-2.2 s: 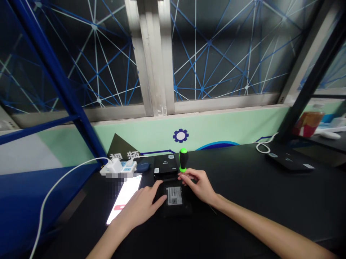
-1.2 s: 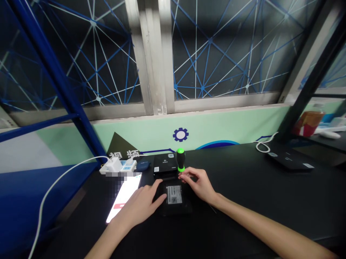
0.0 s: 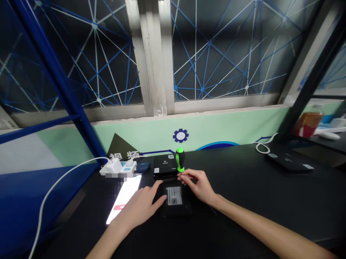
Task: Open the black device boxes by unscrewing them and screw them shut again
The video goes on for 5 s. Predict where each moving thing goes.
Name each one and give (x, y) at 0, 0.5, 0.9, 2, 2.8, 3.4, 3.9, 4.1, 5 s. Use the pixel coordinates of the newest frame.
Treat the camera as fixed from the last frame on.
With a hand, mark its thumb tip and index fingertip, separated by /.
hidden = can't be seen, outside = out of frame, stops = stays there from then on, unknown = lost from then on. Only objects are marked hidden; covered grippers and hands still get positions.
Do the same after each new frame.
lime green and black screwdriver: (181, 168) (181, 165) (181, 167) (187, 166) (192, 163) (187, 165) (183, 166) (184, 167) (183, 169)
left hand: (164, 194)/(163, 183) (164, 195)/(163, 183) (164, 194)/(163, 183) (164, 195)/(164, 182) (161, 195)/(154, 200) (162, 192)/(152, 204) stops

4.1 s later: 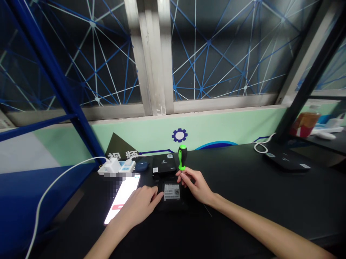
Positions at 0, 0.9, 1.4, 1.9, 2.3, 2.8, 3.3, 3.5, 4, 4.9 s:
lime green and black screwdriver: (182, 167) (181, 168) (182, 167) (183, 167) (182, 168) (180, 167) (182, 168) (182, 168) (182, 167) (193, 156)
right hand: (182, 174)/(177, 177) (180, 176)/(180, 178) (182, 175)/(177, 174) (180, 176)/(179, 175) (181, 176)/(179, 177) (181, 176)/(179, 177) (181, 176)/(178, 177) (181, 176)/(179, 178) (180, 177)/(179, 177) (193, 162)/(190, 167)

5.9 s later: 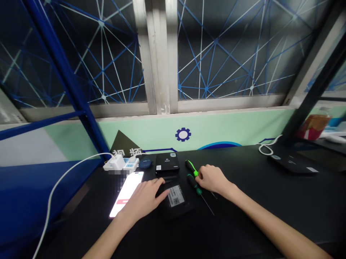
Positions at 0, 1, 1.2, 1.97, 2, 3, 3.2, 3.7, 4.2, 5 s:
black device box: (176, 199) (176, 198) (176, 197) (175, 195) (175, 195) (177, 184) (176, 183) (174, 191) (174, 196) (177, 195)
lime green and black screwdriver: (196, 173) (196, 176) (200, 173) (202, 174) (202, 174) hidden hidden (203, 175) stops
left hand: (167, 189)/(164, 186) (170, 195)/(165, 186) (171, 192)/(165, 185) (171, 210)/(164, 185) (172, 210)/(163, 185) (168, 191)/(167, 168) (166, 181)/(167, 171) (172, 206)/(170, 181) (168, 189)/(162, 178) (162, 181)/(164, 185)
right hand: (199, 176)/(203, 180) (190, 181)/(198, 182) (195, 179)/(202, 181) (196, 174)/(205, 177) (196, 173)/(204, 176) (186, 181)/(187, 174) (186, 184)/(186, 177) (190, 201)/(185, 190) (187, 190)/(185, 185) (182, 221)/(174, 181)

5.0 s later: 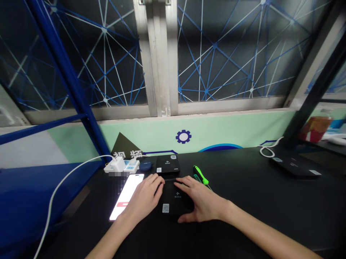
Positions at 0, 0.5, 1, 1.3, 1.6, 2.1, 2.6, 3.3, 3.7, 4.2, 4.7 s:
black device box: (177, 198) (179, 198) (180, 198) (180, 198) (180, 198) (179, 198) (191, 179) (189, 164) stops
black device box: (168, 164) (168, 164) (168, 164) (168, 164) (168, 164) (168, 164) (167, 163) (172, 195) (173, 192) (176, 192) (180, 197)
left hand: (162, 184)/(165, 188) (161, 178)/(164, 171) (171, 166)/(173, 161) (172, 168)/(173, 158) (172, 168)/(172, 159) (172, 167)/(172, 157) (173, 175)/(173, 155) (177, 219)/(180, 183) (179, 215)/(180, 181) (172, 187)/(174, 176) (170, 186)/(169, 183)
right hand: (183, 224)/(174, 183) (185, 216)/(175, 184) (191, 177)/(185, 172) (195, 179)/(191, 180) (196, 179)/(192, 179) (184, 224)/(174, 183) (197, 198)/(186, 170) (193, 175)/(185, 158) (192, 173)/(185, 158) (195, 169)/(190, 163) (193, 212)/(182, 183)

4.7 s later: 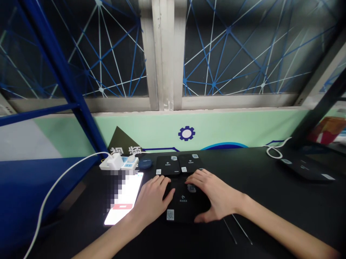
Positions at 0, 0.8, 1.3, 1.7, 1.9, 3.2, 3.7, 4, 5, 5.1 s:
black device box: (184, 201) (184, 189) (189, 193) (186, 200) (187, 201) (183, 192) (183, 191) (182, 191) (179, 203) (179, 203)
left hand: (173, 188)/(172, 184) (175, 183)/(177, 187) (180, 194)/(183, 189) (180, 225)/(183, 184) (179, 227)/(183, 184) (178, 213)/(177, 173) (179, 211)/(175, 173) (179, 212)/(172, 172) (179, 210)/(174, 181) (179, 209)/(173, 182)
right hand: (199, 220)/(186, 186) (198, 195)/(189, 176) (199, 201)/(191, 189) (206, 219)/(192, 196) (203, 188)/(203, 185) (203, 171)/(205, 172) (211, 163)/(228, 172) (213, 162)/(224, 172) (210, 162)/(208, 178) (211, 164)/(212, 183)

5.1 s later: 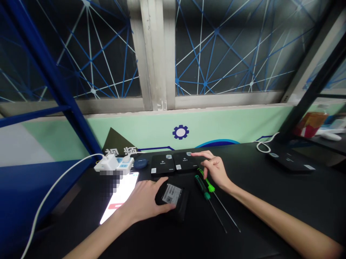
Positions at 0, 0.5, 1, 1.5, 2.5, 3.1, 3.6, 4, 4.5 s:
dark green screwdriver: (207, 195) (207, 195) (207, 195) (207, 195) (207, 195) (204, 195) (194, 175) (204, 169) (211, 178)
left hand: (172, 204)/(167, 179) (172, 197)/(167, 181) (153, 173)/(158, 191) (148, 170)/(144, 153) (154, 179)/(134, 181) (172, 214)/(172, 180) (173, 221)/(172, 179) stops
right hand: (202, 161)/(203, 178) (203, 160)/(196, 159) (199, 158)/(195, 160) (199, 161)/(195, 165) (208, 159)/(224, 165) (198, 184)/(209, 186) (195, 162)/(200, 168) (207, 153)/(205, 156) (216, 156)/(230, 166)

